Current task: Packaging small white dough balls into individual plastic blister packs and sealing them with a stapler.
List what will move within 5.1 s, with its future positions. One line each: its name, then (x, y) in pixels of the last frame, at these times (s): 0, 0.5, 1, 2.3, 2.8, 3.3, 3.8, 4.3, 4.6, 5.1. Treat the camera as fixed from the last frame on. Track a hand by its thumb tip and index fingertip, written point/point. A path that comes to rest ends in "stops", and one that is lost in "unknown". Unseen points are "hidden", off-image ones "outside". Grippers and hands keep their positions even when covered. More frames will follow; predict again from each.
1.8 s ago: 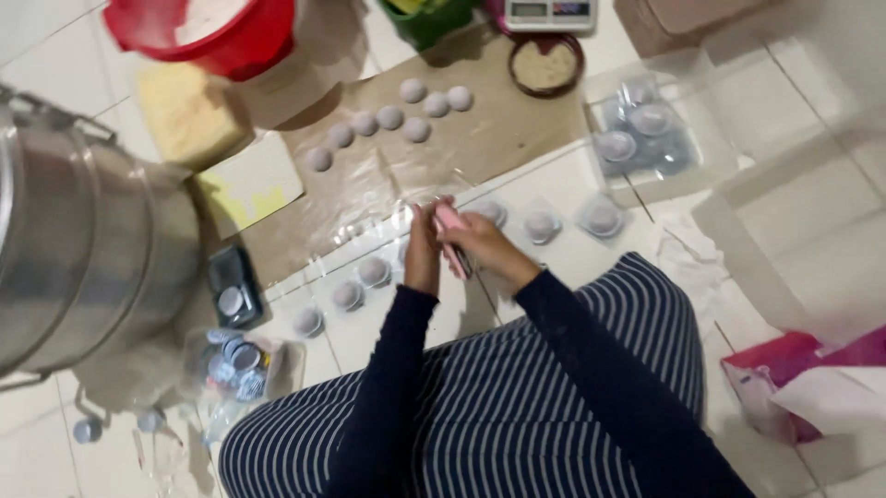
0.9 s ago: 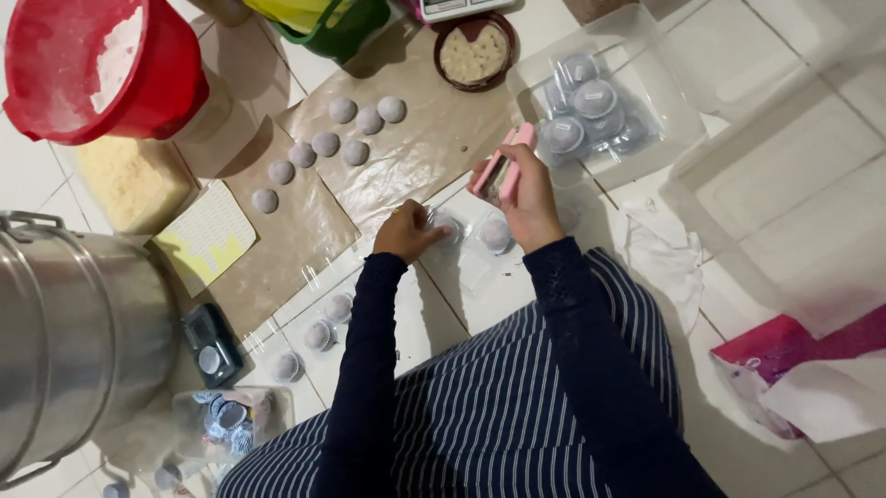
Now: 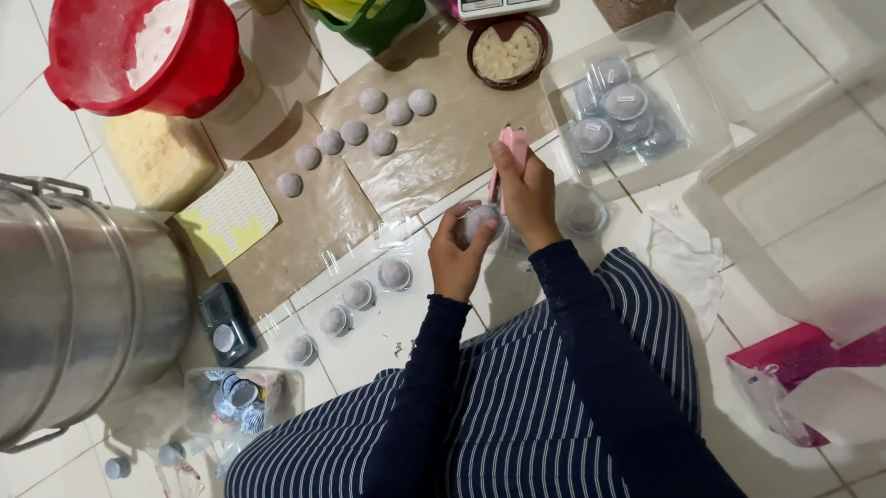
pink stapler: (508, 163) (521, 160) (620, 136) (614, 137) (614, 137) (612, 137) (585, 137) (523, 152) (511, 158) (577, 135)
clear blister pack with dough ball: (480, 225) (488, 227) (517, 188) (513, 179) stops
clear blister pack with dough ball: (515, 241) (515, 241) (515, 241) (515, 241) (539, 239) (535, 247) (502, 229) (502, 222) (504, 223) (512, 227)
left hand: (495, 223)/(475, 205) (499, 226)/(483, 208) (516, 188)/(496, 175) (518, 233)/(501, 215) (503, 260)/(530, 231) (542, 253)/(515, 240) (501, 226)/(505, 211) (517, 216)/(501, 204) (522, 216)/(503, 206) (523, 221)/(507, 219)
right hand: (498, 145)/(497, 155) (511, 139)/(506, 161) (647, 97)/(612, 124) (634, 99)/(600, 128) (631, 102)/(599, 129) (629, 100)/(600, 132) (589, 104)/(581, 143) (517, 133)/(513, 149) (496, 143)/(507, 172) (579, 107)/(563, 145)

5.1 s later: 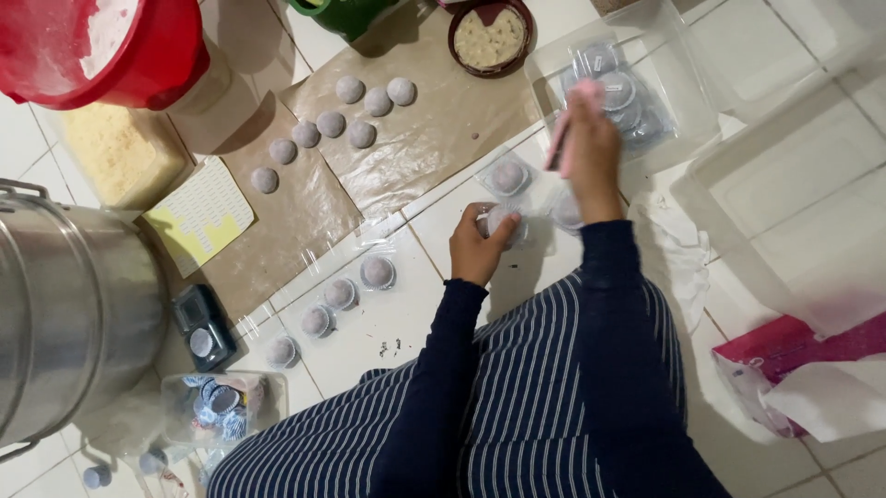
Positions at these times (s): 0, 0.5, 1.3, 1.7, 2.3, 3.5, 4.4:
pink stapler: (573, 126) (564, 135) (508, 179) (485, 205) (466, 205) (620, 137) (538, 167)
clear blister pack with dough ball: (377, 273) (377, 273) (419, 268) (420, 285) (440, 291) (530, 197) hidden
left hand: (516, 216)/(499, 213) (450, 207)/(427, 190) (418, 254)/(398, 245) (423, 265)/(411, 260) (458, 274)/(438, 250) (533, 199)/(510, 171) (331, 257)/(321, 240)
right hand: (575, 95)/(558, 136) (566, 99)/(564, 141) (486, 165)/(497, 184) (466, 185)/(478, 195) (453, 194)/(458, 198) (626, 108)/(615, 110) (525, 147)/(533, 152)

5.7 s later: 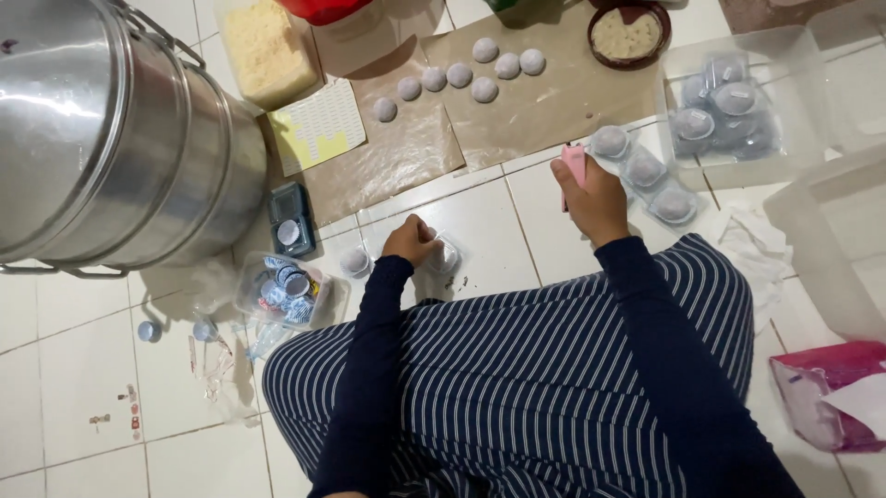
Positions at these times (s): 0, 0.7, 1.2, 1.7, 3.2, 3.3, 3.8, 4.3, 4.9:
pink stapler: (572, 174) (560, 175) (558, 172) (555, 169) (683, 148) (661, 157) (608, 178) (596, 177) (592, 158)
clear blister pack with dough ball: (440, 255) (474, 239) (526, 219) (534, 222) (615, 161) stops
clear blister pack with dough ball: (396, 246) (396, 246) (396, 246) (396, 246) (396, 246) (396, 246) (396, 246) (406, 242) (537, 207)
left hand: (442, 244)/(425, 236) (481, 237)/(468, 226) (532, 225)/(519, 201) (540, 231)/(526, 208) (388, 222)/(388, 197) (383, 228)/(379, 203) (371, 203)/(365, 215) (412, 235)/(385, 239) (543, 207)/(530, 188)
right hand: (553, 155)/(566, 172) (545, 160)/(553, 179) (554, 151)/(547, 169) (544, 150)/(548, 181) (711, 110)/(698, 121) (681, 122)/(673, 131) (616, 149)/(603, 166) (597, 152)/(589, 172) (600, 133)/(594, 139)

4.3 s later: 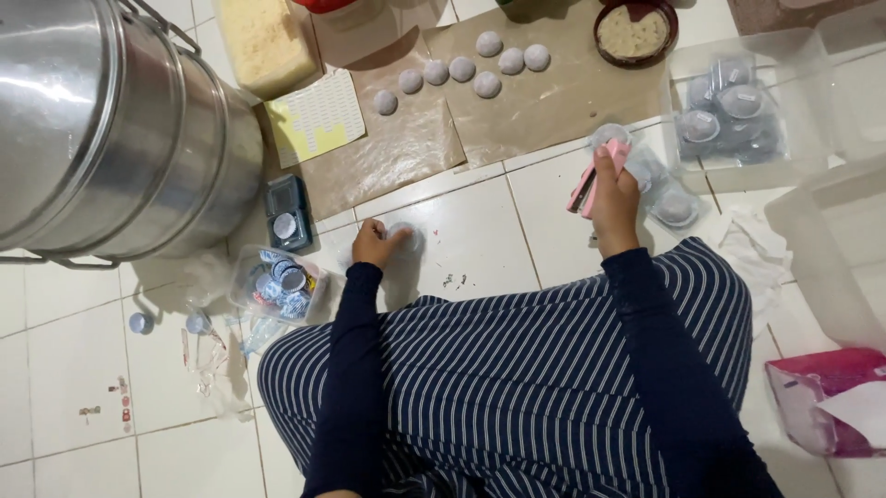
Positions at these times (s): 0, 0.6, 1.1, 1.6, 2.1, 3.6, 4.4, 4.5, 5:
pink stapler: (597, 177) (594, 158) (588, 152) (773, 157) (725, 147) (551, 185) (571, 156) (571, 157) (588, 150)
clear blister pack with dough ball: (403, 238) (540, 206) (563, 206) (662, 185) stops
clear blister pack with dough ball: (346, 255) (346, 255) (346, 255) (346, 255) (346, 255) (400, 236) (532, 196) (536, 198) (542, 202)
left hand: (408, 231)/(381, 235) (542, 206)/(530, 187) (569, 208)/(554, 189) (660, 188)/(641, 173) (517, 172)/(507, 150) (398, 224)/(385, 226) (541, 204)/(527, 178) (549, 207)/(533, 181) (551, 205)/(538, 184)
right hand: (599, 152)/(589, 171) (602, 132)/(596, 139) (582, 133)/(573, 161) (826, 118)/(785, 133) (762, 116)/(737, 124) (547, 163)/(546, 187) (575, 139)/(568, 147) (574, 138)/(568, 144) (593, 125)/(578, 143)

